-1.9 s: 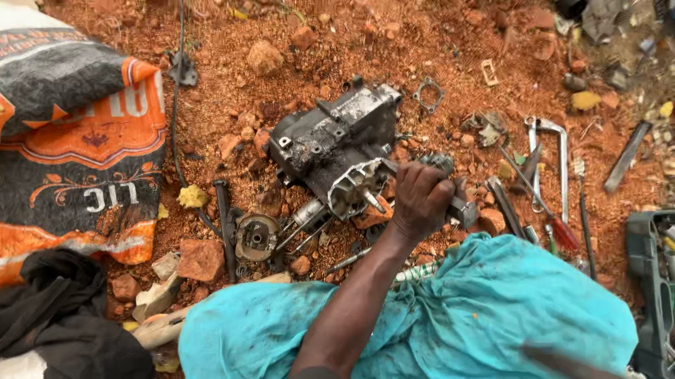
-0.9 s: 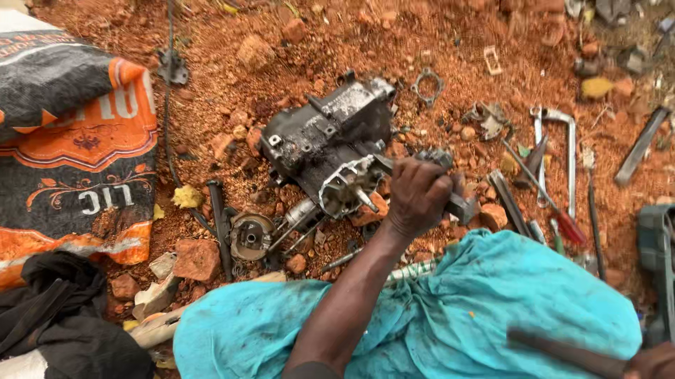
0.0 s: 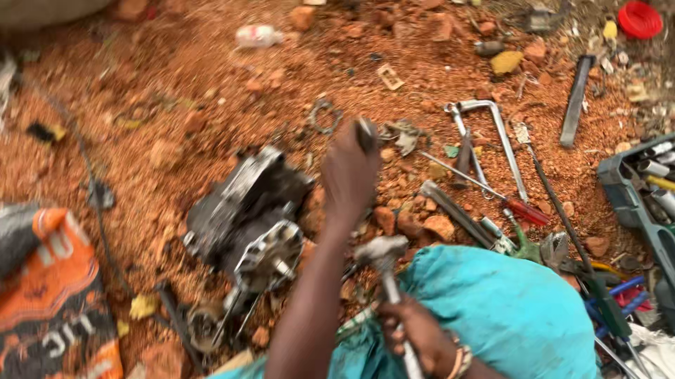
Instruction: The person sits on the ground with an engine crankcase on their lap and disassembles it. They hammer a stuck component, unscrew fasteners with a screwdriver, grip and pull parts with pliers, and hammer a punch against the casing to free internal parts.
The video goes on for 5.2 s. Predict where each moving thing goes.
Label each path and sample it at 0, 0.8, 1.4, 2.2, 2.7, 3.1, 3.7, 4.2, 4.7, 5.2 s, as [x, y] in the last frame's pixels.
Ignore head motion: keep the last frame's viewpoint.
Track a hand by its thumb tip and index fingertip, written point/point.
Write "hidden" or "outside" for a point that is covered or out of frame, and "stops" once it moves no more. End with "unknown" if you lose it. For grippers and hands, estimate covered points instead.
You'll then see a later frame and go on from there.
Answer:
steel hammer: [391, 295] [370, 334] outside outside [333, 368] [331, 362] [349, 362] [388, 258] [412, 265] [455, 329]
flat steel chisel: [362, 142] [384, 180] outside outside [257, 378] [238, 332] [220, 350] [300, 260] [300, 247] [295, 244]
left hand: [372, 129]/[365, 141] [387, 184]/[380, 164] [317, 368]/[301, 351] unknown
right hand: [379, 308]/[391, 310] [376, 308]/[366, 303] outside outside [303, 362]/[319, 329] [326, 345]/[344, 312] [342, 321]/[345, 326] [392, 253]/[398, 251] [419, 247]/[414, 250] [501, 272]/[490, 268]

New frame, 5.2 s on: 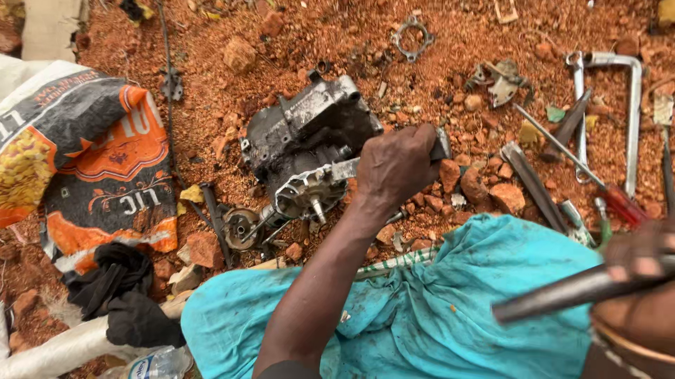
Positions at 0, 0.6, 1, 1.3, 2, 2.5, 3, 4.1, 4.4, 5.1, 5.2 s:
steel hammer: [612, 279] [573, 216] [551, 219] [552, 218] [517, 253] [541, 247] [537, 243] [464, 268] [549, 236] [543, 239] [543, 238]
flat steel chisel: [390, 159] [397, 170] [391, 174] [392, 174] [351, 176] [393, 182] [389, 176] [361, 168] [408, 180] [397, 167] [395, 166]
left hand: [433, 144]/[423, 148] [437, 157]/[428, 164] [435, 157]/[418, 170] [428, 157]/[417, 172] [399, 170]/[397, 168] [432, 171]/[426, 177] [435, 162]/[423, 169] [405, 149]/[394, 165] [461, 166]/[442, 175] [445, 154]/[430, 159] [446, 152]/[430, 158]
right hand: outside/[662, 227] [547, 202]/[554, 207] [534, 205]/[538, 204] [532, 206]/[538, 207] [488, 239]/[494, 240] [521, 230]/[526, 237] [517, 229]/[524, 234] [438, 273]/[451, 261] [511, 230]/[526, 225] [516, 235]/[524, 224] [516, 235]/[524, 224]

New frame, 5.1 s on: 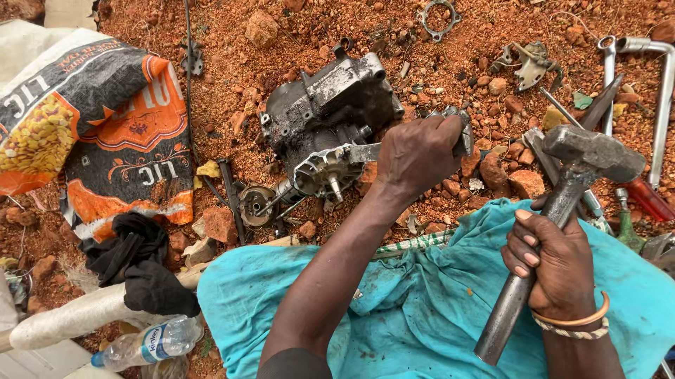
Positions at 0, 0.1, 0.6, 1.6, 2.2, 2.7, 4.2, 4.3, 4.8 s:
steel hammer: [554, 216] [554, 215] [555, 215] [554, 214] [602, 273] [596, 222] [571, 212] stops
flat steel chisel: [411, 145] [410, 144] [409, 143] [411, 142] [413, 139] [417, 158] [410, 144] stops
left hand: [461, 134]/[445, 138] [462, 131]/[446, 137] [459, 128]/[444, 130] [459, 119]/[445, 132] [459, 114]/[444, 129] [465, 139]/[449, 148] [459, 122]/[442, 132] [457, 120]/[439, 131] [463, 126]/[445, 133]
right hand: [525, 217]/[534, 206] [526, 217]/[535, 206] [526, 217]/[535, 206] [525, 217]/[534, 205] [593, 237]/[614, 225] [536, 217]/[563, 214] [522, 218]/[545, 206] stops

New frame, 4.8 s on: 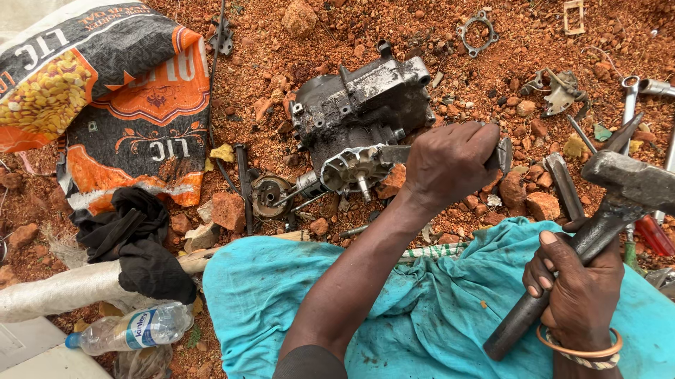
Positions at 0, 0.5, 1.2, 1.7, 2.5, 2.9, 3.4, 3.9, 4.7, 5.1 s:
steel hammer: [589, 238] [586, 238] [586, 239] [602, 301] [488, 277] [468, 274] [438, 292] stops
flat steel chisel: [445, 155] [446, 153] [447, 154] [445, 149] [382, 204] [199, 166] [192, 218] stops
red-handled screwdriver: [634, 208] [634, 208] [634, 208] [634, 208] [634, 208] [634, 208] [634, 208] [617, 209] [423, 274] [409, 264]
left hand: [503, 143]/[484, 148] [503, 140]/[483, 145] [501, 138]/[482, 146] [494, 131]/[479, 144] [422, 200]/[418, 194] [227, 158]/[211, 167] [132, 268]/[129, 270] [215, 199]/[200, 188] [398, 205]/[411, 205] [393, 199]/[406, 200]
right hand: [544, 237]/[571, 227] [543, 239]/[567, 226] [542, 240]/[564, 228] [600, 255]/[630, 253] [466, 256]/[473, 256] [445, 260]/[453, 245] [417, 284]/[431, 254] [590, 228]/[600, 209] [452, 325]/[459, 297] [439, 320]/[446, 292]

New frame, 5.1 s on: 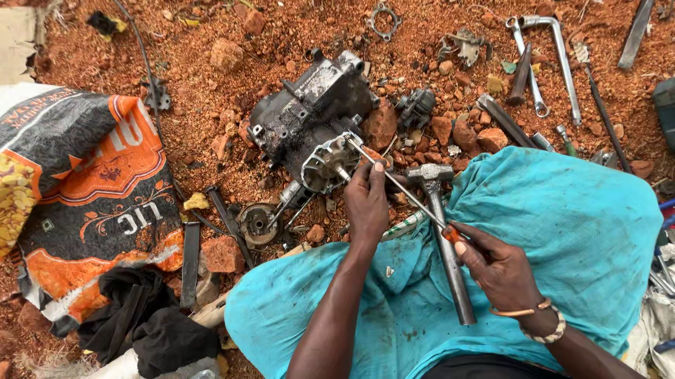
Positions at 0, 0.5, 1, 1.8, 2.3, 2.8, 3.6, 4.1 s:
red-handled screwdriver: [418, 203] [413, 201] [436, 189] [447, 171] [456, 180] [453, 183] [445, 167] [442, 179]
left hand: [378, 164]/[389, 163] [364, 179]/[359, 169] [375, 170]/[367, 169] [387, 165]/[382, 175] [390, 168]/[386, 176] stops
right hand: [459, 251]/[454, 227] [470, 233]/[450, 238] [478, 214]/[466, 206] [494, 208]/[492, 195] [505, 214]/[495, 214] [517, 213]/[495, 212] [495, 211]/[491, 194] [483, 210]/[477, 206]

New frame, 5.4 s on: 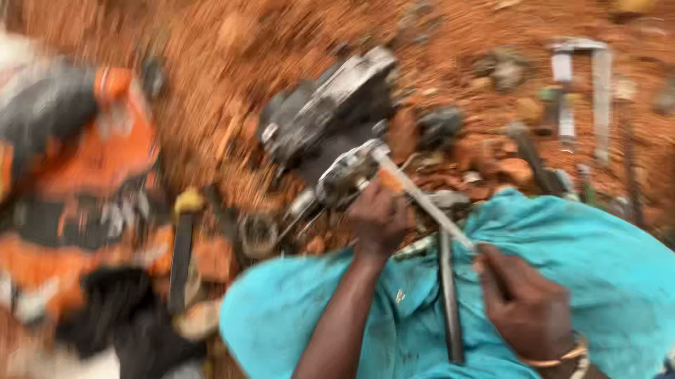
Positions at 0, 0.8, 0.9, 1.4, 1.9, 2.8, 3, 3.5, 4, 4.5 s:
red-handled screwdriver: [450, 226] [455, 227] [457, 230] [454, 232] [461, 233] [469, 238] [457, 224] [464, 247] [460, 239] [468, 238]
left hand: [401, 194]/[390, 203] [400, 191]/[391, 197] [401, 191]/[393, 196] [398, 193]/[389, 204] [399, 193]/[388, 201] [405, 198]/[398, 205] [400, 198]/[392, 205] [410, 192]/[403, 207] [409, 183]/[399, 202] [405, 187]/[401, 202]
right hand: [490, 273]/[491, 250] [501, 267]/[481, 265] [496, 272]/[483, 267] [502, 274]/[479, 270] [515, 263]/[492, 257] [506, 266]/[500, 258] [507, 267]/[500, 241] [505, 288]/[499, 282] [519, 261]/[494, 265] [530, 260]/[505, 253]

